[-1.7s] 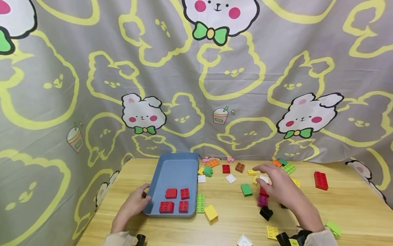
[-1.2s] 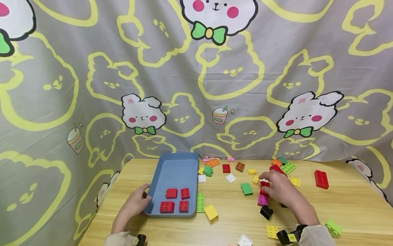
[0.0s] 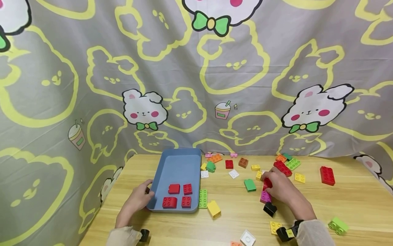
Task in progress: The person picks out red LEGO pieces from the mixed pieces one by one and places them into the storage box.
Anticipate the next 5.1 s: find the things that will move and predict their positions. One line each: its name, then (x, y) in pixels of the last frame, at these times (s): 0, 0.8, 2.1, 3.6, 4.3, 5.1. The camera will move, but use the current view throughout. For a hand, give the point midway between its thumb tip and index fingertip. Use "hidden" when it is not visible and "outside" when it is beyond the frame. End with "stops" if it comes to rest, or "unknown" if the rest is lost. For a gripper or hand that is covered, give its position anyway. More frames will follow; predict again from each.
small red LEGO brick: (267, 183) (269, 181) (217, 178) (164, 180) (162, 186) (163, 186)
right hand: (265, 188) (265, 185) (213, 180) (159, 182) (160, 184) (188, 162)

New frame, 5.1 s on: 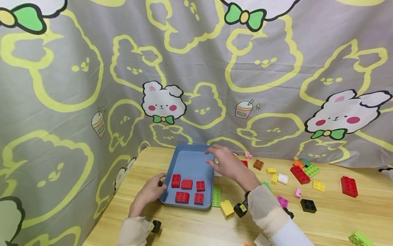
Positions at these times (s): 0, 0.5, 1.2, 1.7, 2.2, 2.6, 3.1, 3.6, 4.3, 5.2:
small square red LEGO brick: (244, 163) (243, 163) (241, 163) (242, 162) (231, 161) (222, 161) (208, 168) (203, 175) hidden (207, 176)
right hand: (205, 159) (233, 157) (240, 165) (240, 166) unknown

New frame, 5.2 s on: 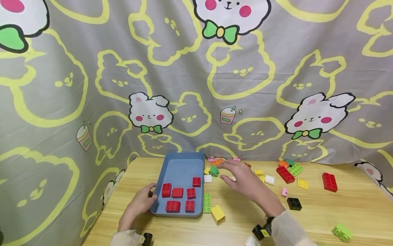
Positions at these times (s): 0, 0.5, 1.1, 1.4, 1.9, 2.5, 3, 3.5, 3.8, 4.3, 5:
long red LEGO brick: (285, 175) (285, 175) (285, 175) (286, 174) (285, 174) (279, 168) (261, 166) (229, 167) (211, 169) (189, 174) (179, 179)
right hand: (219, 174) (259, 169) (284, 173) (286, 176) (286, 176) (280, 170) (262, 169) (230, 169) (211, 170) (189, 175) (180, 178)

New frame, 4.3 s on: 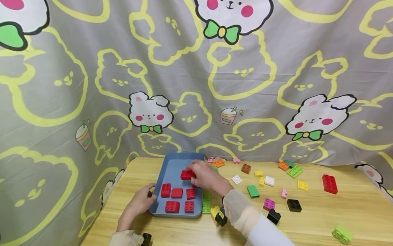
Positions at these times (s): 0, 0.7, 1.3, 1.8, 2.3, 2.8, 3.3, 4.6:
long red LEGO brick: (189, 175) (179, 179) stops
right hand: (188, 176) (179, 178) (179, 176) (199, 169) (236, 166) (280, 165) (317, 168) (326, 175)

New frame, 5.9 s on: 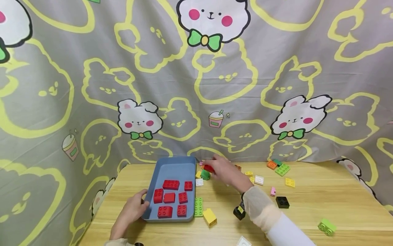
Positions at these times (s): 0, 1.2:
long red LEGO brick: (209, 168) (180, 172)
right hand: (207, 170) (179, 174)

